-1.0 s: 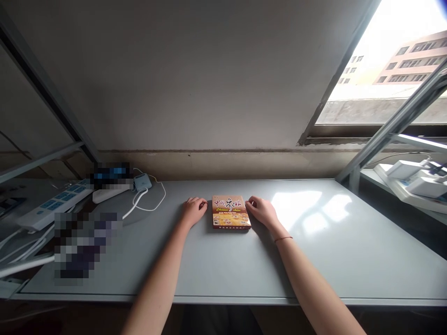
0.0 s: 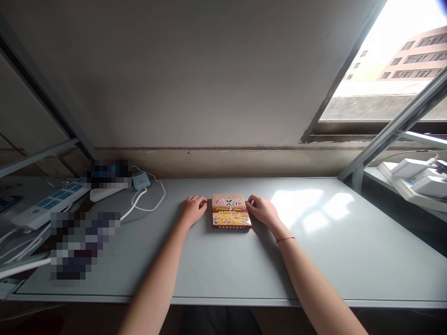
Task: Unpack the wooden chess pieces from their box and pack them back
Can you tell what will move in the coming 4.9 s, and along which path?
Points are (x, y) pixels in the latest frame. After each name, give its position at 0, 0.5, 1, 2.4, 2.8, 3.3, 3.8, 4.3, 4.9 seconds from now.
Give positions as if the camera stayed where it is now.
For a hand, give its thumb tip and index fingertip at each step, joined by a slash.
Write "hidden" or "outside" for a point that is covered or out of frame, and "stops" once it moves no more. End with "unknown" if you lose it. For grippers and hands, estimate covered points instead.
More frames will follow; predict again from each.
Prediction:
orange printed box lid: (230, 210) (230, 210) (230, 210) (207, 193) (197, 210) (192, 212) (188, 215) stops
left hand: (204, 204)/(207, 204) (204, 204)/(207, 204) (204, 204)/(207, 204) (199, 203)/(199, 189) (183, 210)/(178, 205) (202, 222)/(213, 218) (208, 204)/(209, 203) (213, 201)/(209, 203) (228, 199)/(225, 201)
right hand: (248, 203)/(248, 207) (247, 203)/(249, 207) (247, 203)/(248, 207) (244, 202)/(239, 206) (248, 204)/(245, 208) (244, 204)/(239, 207) (240, 206)/(236, 207) (240, 206)/(235, 207) (228, 206)/(223, 199)

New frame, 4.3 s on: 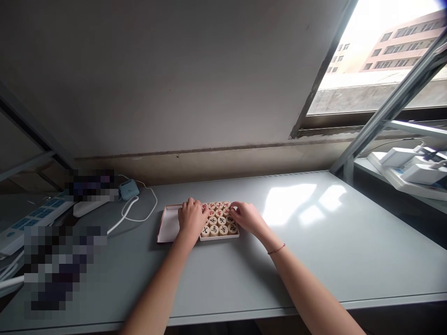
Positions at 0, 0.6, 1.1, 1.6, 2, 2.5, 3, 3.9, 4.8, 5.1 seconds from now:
round wooden chess piece: (205, 207) (211, 207) (235, 200) (234, 200) hidden hidden hidden (230, 185) stops
round wooden chess piece: hidden hidden hidden hidden (210, 201) (233, 195) (236, 195) (229, 181) stops
left hand: (204, 207)/(201, 209) (218, 205)/(216, 207) (202, 207)/(201, 210) (202, 206)/(203, 208) (214, 202)/(214, 203) (206, 201)/(207, 198) (203, 202)/(206, 202) (205, 205)/(210, 206) (201, 206)/(206, 205) (197, 206)/(200, 203)
right hand: (233, 209)/(228, 211) (218, 212)/(213, 204) (235, 200)/(236, 201) (235, 202)/(235, 202) (221, 208)/(217, 200) (234, 198)/(234, 197) (238, 198)/(234, 196) (231, 187)/(230, 184) (234, 185)/(231, 183) (233, 182)/(234, 179)

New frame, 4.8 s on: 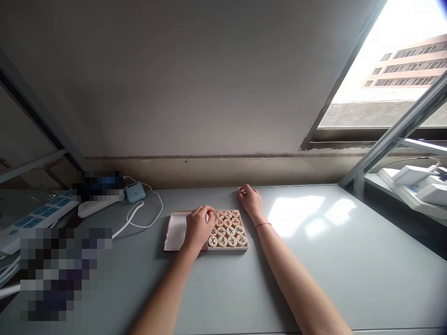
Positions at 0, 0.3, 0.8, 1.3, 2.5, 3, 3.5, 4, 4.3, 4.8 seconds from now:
round wooden chess piece: hidden hidden hidden hidden (221, 208) (219, 208) (221, 210) (244, 192) (250, 190) (245, 190)
left hand: (209, 213)/(214, 213) (206, 213)/(209, 210) (212, 216)/(213, 223) (220, 214)/(219, 217) (221, 208)/(219, 208) (220, 209)/(219, 210) (222, 209)/(219, 208) (220, 210)/(220, 206) (220, 212)/(222, 209) (219, 215)/(224, 215)
right hand: (242, 194)/(239, 191) (242, 191)/(242, 187) (236, 209)/(235, 215) (235, 208)/(233, 211) (247, 203)/(249, 195) (248, 198)/(247, 190) (229, 216)/(223, 203) (247, 199)/(244, 196) (251, 193)/(250, 191) (249, 193)/(246, 191)

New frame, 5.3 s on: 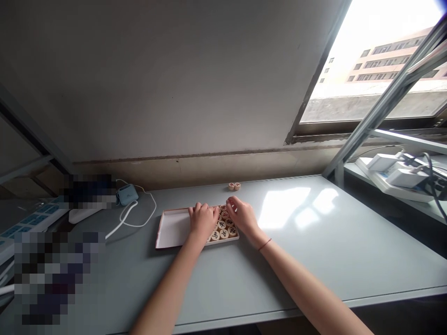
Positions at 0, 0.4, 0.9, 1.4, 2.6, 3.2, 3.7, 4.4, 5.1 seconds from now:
round wooden chess piece: hidden (213, 206) (204, 200) (224, 199) (243, 187) stops
round wooden chess piece: hidden hidden hidden hidden hidden hidden (211, 212) (248, 180) (244, 184)
left hand: (216, 208)/(214, 215) (216, 205)/(214, 208) (206, 198)/(206, 200) (212, 204)/(215, 202) (200, 207)/(204, 208) (204, 212)/(209, 213) (204, 218)/(209, 218) stops
right hand: (228, 203)/(227, 206) (224, 209)/(219, 204) (226, 205)/(222, 201) (229, 202)/(224, 199) (231, 199)/(224, 199) (212, 212)/(210, 218) (218, 212)/(213, 217) (245, 180)/(249, 181) (246, 188)/(242, 183)

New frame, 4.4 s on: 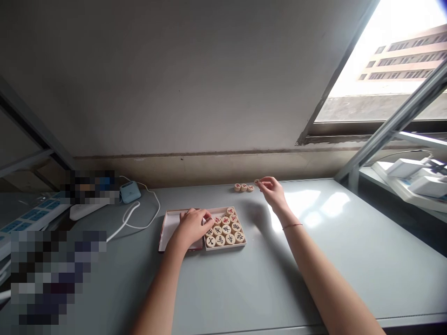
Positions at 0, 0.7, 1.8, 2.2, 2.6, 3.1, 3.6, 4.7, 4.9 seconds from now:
round wooden chess piece: hidden hidden hidden (232, 211) (237, 211) (259, 200) (258, 190) stops
left hand: (214, 220)/(213, 223) (213, 218)/(213, 220) (218, 220)/(221, 214) (222, 221)/(224, 221) (225, 221)/(225, 219) (228, 218)/(227, 217) (228, 219)/(228, 216) (227, 220)/(227, 220) (227, 220)/(228, 219)
right hand: (254, 181)/(258, 182) (254, 189)/(250, 184) (240, 201)/(235, 197) (236, 211)/(224, 211) (236, 211)/(234, 210) (262, 197)/(258, 197) (263, 197)/(257, 188) (237, 213)/(227, 215) (237, 210)/(228, 212)

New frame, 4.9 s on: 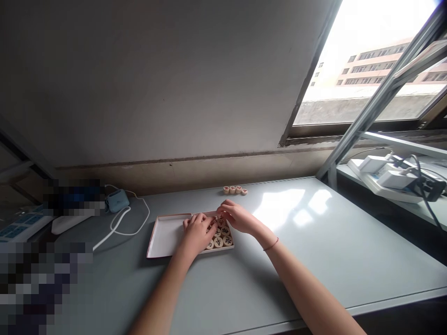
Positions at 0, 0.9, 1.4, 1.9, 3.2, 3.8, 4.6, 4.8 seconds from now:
round wooden chess piece: (219, 216) (250, 191) (248, 191) (247, 192) (244, 188) stops
round wooden chess piece: hidden hidden hidden hidden (197, 223) (198, 216) (230, 204) (230, 204)
left hand: (214, 223)/(216, 223) (214, 223)/(217, 220) (214, 223)/(217, 220) (214, 224)/(217, 220) (198, 217)/(204, 220) (200, 216)/(202, 216) (199, 224)/(199, 226) (198, 224)/(198, 226)
right hand: (224, 212)/(216, 215) (251, 189)/(249, 186) (252, 194)/(245, 191) (246, 197)/(244, 196) (221, 207)/(219, 209) (210, 220)/(205, 212) (232, 200)/(231, 201) (237, 197)/(234, 197)

